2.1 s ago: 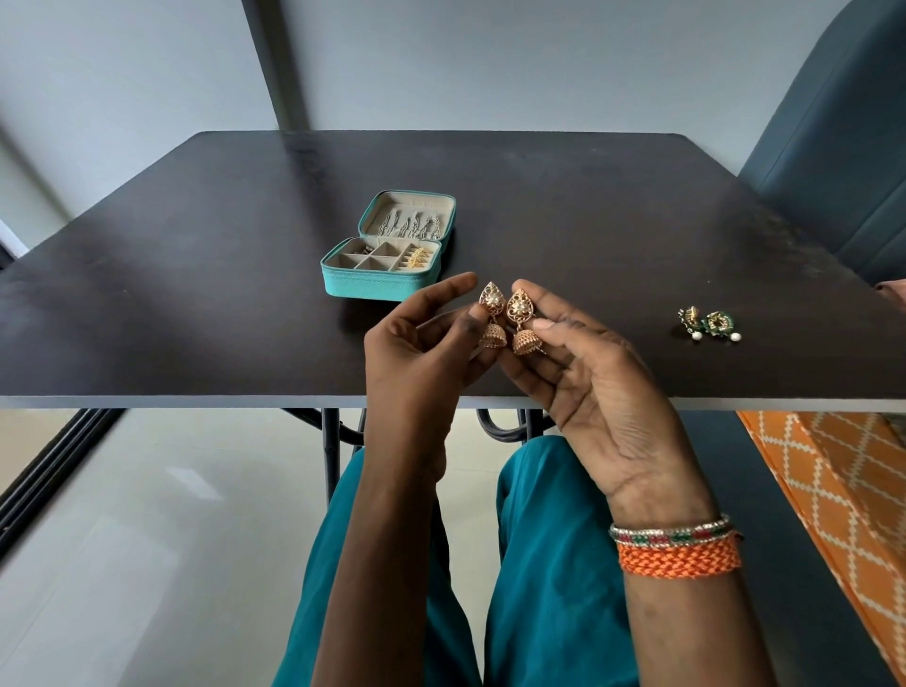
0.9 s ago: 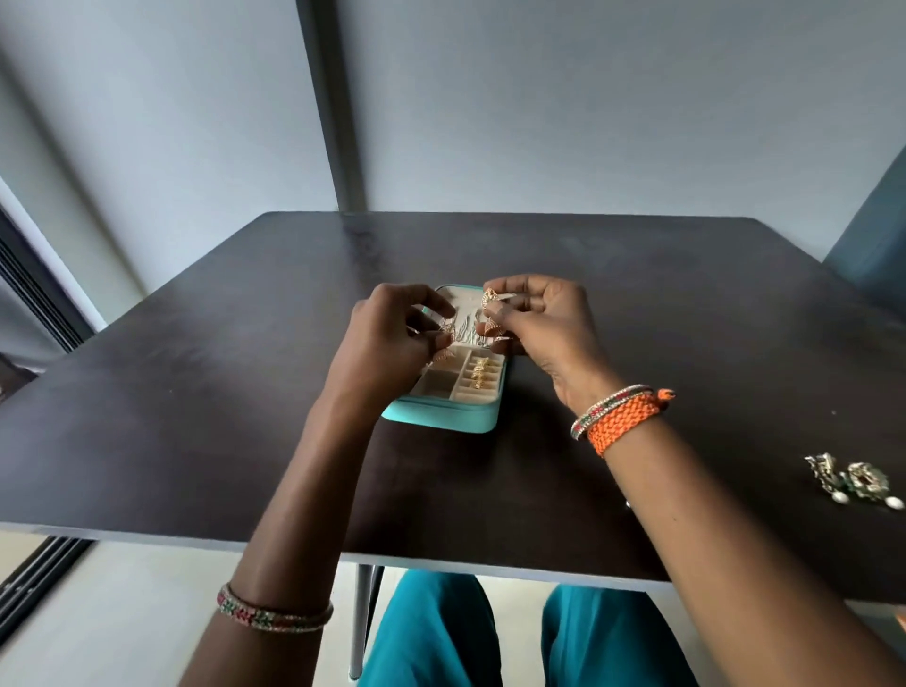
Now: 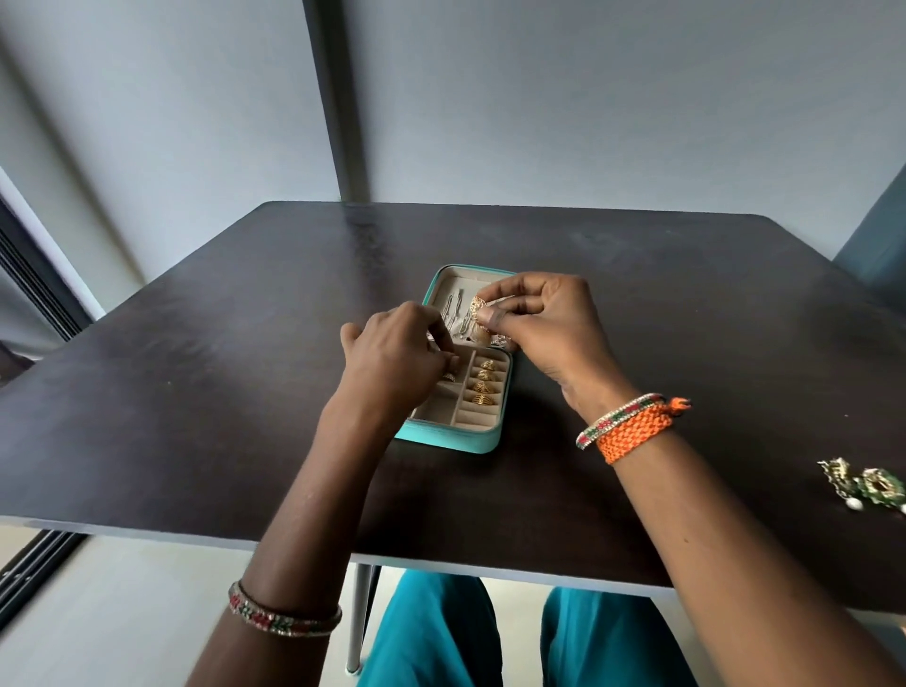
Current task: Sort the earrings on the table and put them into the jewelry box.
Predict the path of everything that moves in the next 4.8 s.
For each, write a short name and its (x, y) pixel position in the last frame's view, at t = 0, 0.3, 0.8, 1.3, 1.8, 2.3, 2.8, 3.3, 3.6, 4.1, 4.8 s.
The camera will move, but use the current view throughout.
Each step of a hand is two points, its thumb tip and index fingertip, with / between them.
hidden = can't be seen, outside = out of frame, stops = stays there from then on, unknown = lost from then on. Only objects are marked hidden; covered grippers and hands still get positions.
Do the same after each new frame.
gold bell-shaped earring: (480, 320) (452, 346) (450, 365) (452, 369) (456, 363) stops
silver dangling earring: (641, 483) (641, 483) (641, 483) (641, 483) (641, 483) (641, 483) (643, 478) (676, 478) (704, 521) (649, 536) (637, 536)
silver dangling earring: (665, 494) (665, 494) (665, 494) (665, 494) (665, 494) (665, 494) (663, 477) (705, 487) (727, 506) (751, 561) (700, 565)
left hand: (453, 348)/(449, 342) (435, 350)/(441, 350) (435, 353)/(436, 347) (427, 356)/(434, 335) (416, 355)/(436, 339) (567, 376)/(589, 370) (640, 414)/(613, 418) (661, 417)/(659, 434) (662, 435)/(670, 440) (623, 457)/(648, 437) (610, 466)/(618, 430)
right hand: (477, 313)/(478, 302) (458, 341)/(455, 327) (457, 347)/(457, 339) (462, 340)/(449, 338) (522, 313)/(470, 323) (704, 353)/(666, 354) (657, 416)/(652, 419) (697, 425)/(710, 435) (715, 427)/(701, 412) (692, 455)/(669, 428) (676, 463)/(652, 431)

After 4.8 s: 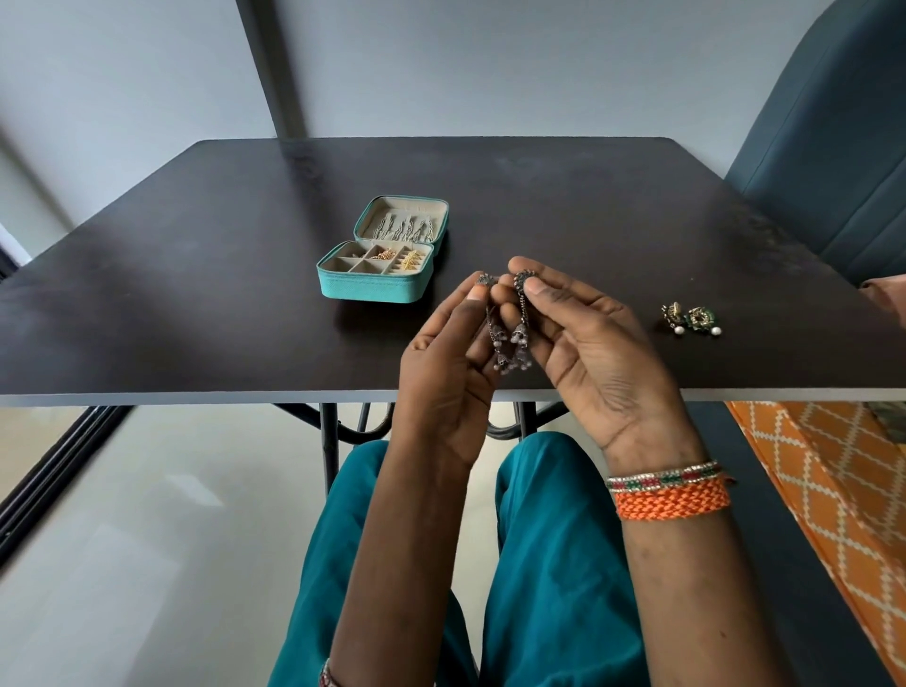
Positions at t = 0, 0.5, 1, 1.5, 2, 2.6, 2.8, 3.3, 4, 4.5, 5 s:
silver dangling earring: (494, 324) (486, 334) (495, 352) (500, 315) (478, 285) (507, 287) (514, 287) (506, 289) (320, 255) (331, 273) (341, 289)
silver dangling earring: (521, 322) (521, 325) (531, 359) (533, 332) (509, 302) (531, 264) (567, 282) (525, 274) (372, 248) (384, 269) (377, 270)
left hand: (485, 293)/(496, 274) (472, 296)/(493, 292) (493, 312)/(499, 299) (524, 313)/(516, 301) (497, 291)/(501, 286) (508, 247)/(511, 245) (514, 256)/(515, 246) (503, 257)/(509, 243) (330, 237)/(333, 224) (345, 269)/(348, 272) (339, 267)/(342, 274)
right hand: (528, 284)/(511, 263) (517, 309)/(500, 278) (518, 319)/(504, 290) (512, 277)/(515, 242) (509, 290)/(495, 264) (559, 229)/(552, 229) (555, 240)/(554, 228) (527, 266)/(517, 244) (371, 235)/(354, 225) (384, 249)/(368, 239) (377, 253)/(366, 244)

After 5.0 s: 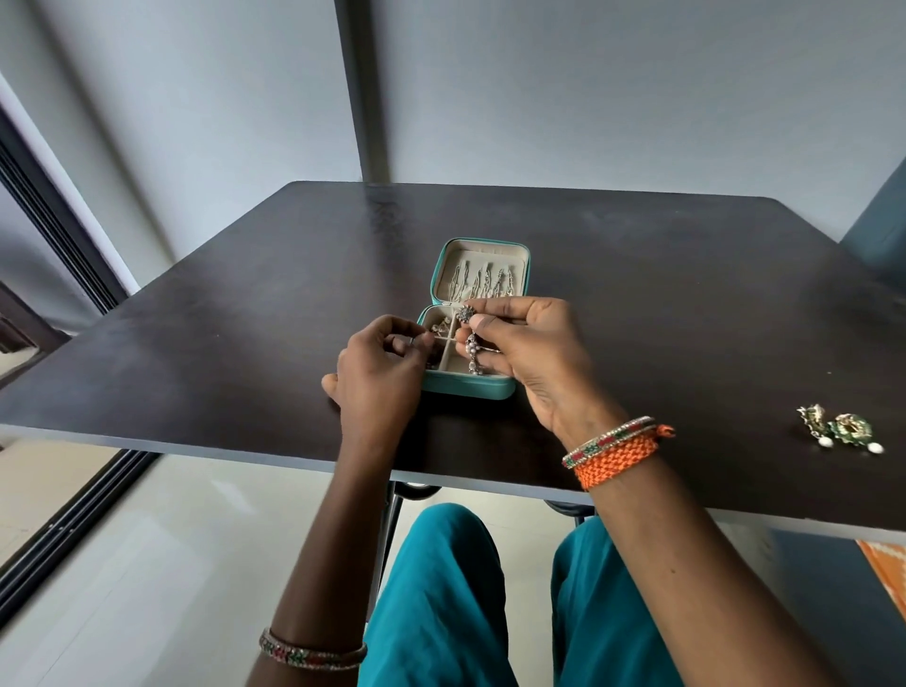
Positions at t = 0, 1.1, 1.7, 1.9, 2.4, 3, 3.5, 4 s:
silver dangling earring: (471, 340) (423, 351) (426, 350) stops
green and gold pearl earring: (815, 424) (815, 424) (815, 424) (815, 424) (816, 420) (816, 415) (736, 395) (700, 379)
green and gold pearl earring: (852, 431) (852, 431) (852, 431) (852, 431) (852, 431) (836, 425) (773, 386) (718, 375)
left hand: (428, 329)/(432, 338) (403, 336)/(402, 325) (402, 336)/(404, 326) (394, 332)/(402, 323) (741, 375)/(743, 374) (802, 385)/(783, 394) (742, 360)/(724, 369) (688, 351)/(686, 350)
right hand: (471, 320)/(462, 310) (425, 341)/(422, 340) (430, 332)/(441, 334) (467, 302)/(484, 298) (804, 372)/(820, 368) (824, 400)/(832, 404) (775, 361)/(761, 356) (725, 363)/(725, 348)

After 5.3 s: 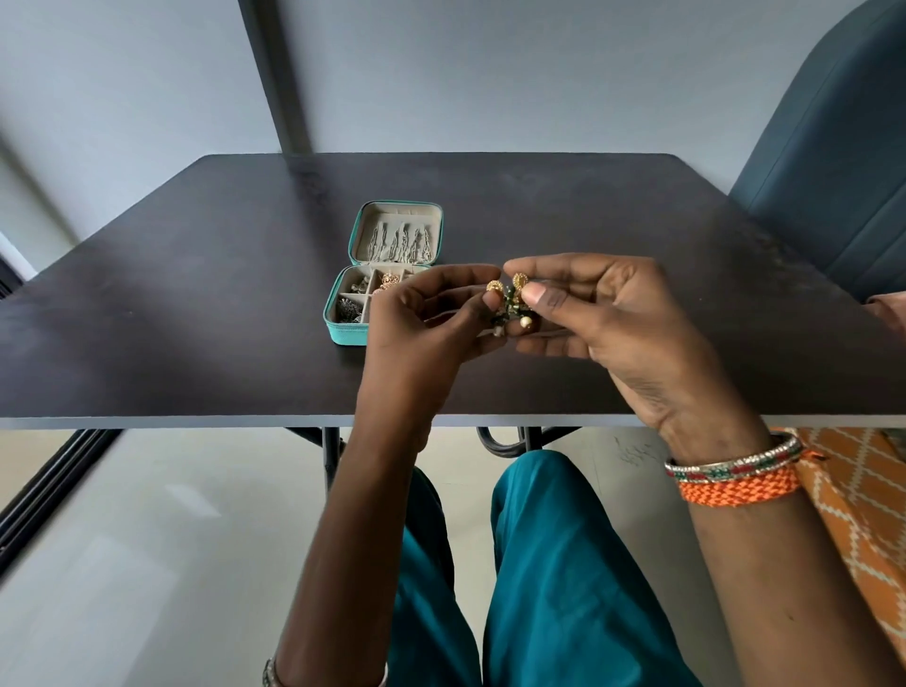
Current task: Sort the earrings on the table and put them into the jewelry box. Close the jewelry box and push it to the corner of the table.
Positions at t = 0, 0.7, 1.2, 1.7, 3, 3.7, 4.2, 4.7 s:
green and gold pearl earring: (498, 306) (465, 323) (359, 296) hidden (371, 316) hidden hidden hidden
green and gold pearl earring: (521, 300) (491, 318) (418, 279) (424, 286) (384, 316) (477, 304) stops
turquoise jewelry box: (385, 280) (385, 280) (385, 280) (385, 280) (385, 280) (420, 280) (478, 264) (481, 286)
left hand: (494, 300)/(504, 281) (439, 319)/(460, 287) (362, 293)/(355, 257) (382, 289)/(385, 265) (330, 292)/(341, 279) (384, 247)/(391, 253) (444, 252)/(450, 244) (427, 263)/(448, 250)
right hand: (527, 290)/(508, 268) (497, 311)/(474, 295) (420, 276)/(415, 266) (426, 280)/(425, 268) (371, 305)/(382, 302) (458, 235)/(460, 240) (511, 227)/(513, 204) (521, 271)/(513, 235)

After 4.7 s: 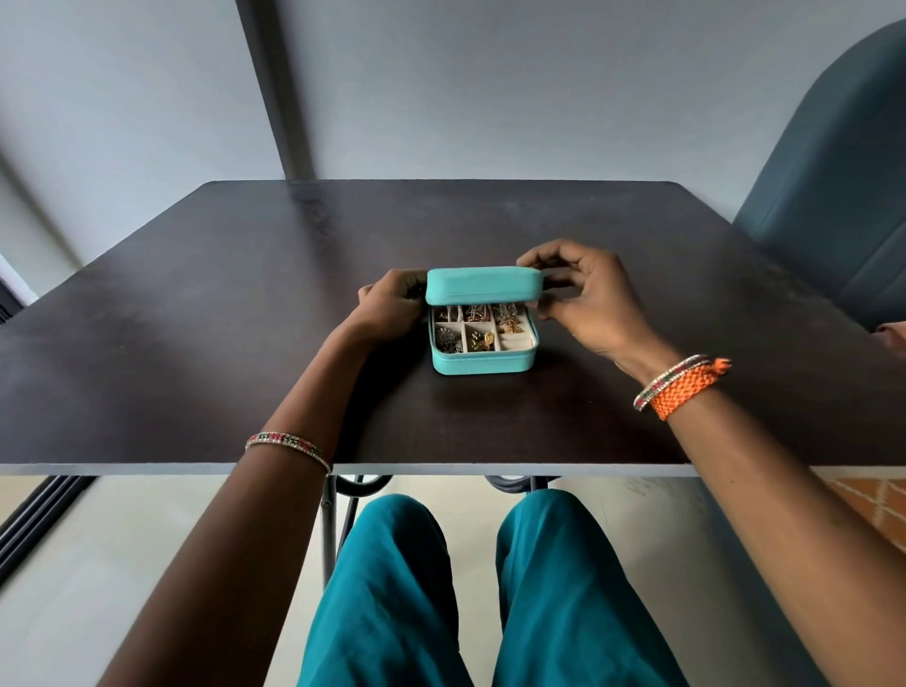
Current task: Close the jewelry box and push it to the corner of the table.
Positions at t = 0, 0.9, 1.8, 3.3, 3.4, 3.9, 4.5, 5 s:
left hand: (429, 296)/(450, 282) (421, 297)/(441, 281) (418, 308)/(457, 284) (453, 350)/(473, 367) (427, 316)/(434, 345) (458, 312)/(442, 299) (460, 312)/(440, 284) (446, 309)/(430, 298)
right hand: (526, 307)/(518, 270) (484, 327)/(524, 305) (484, 353)/(524, 305) (510, 357)/(546, 358) (485, 362)/(524, 369) (513, 360)/(514, 369) (525, 290)/(527, 284) (522, 286)/(513, 276)

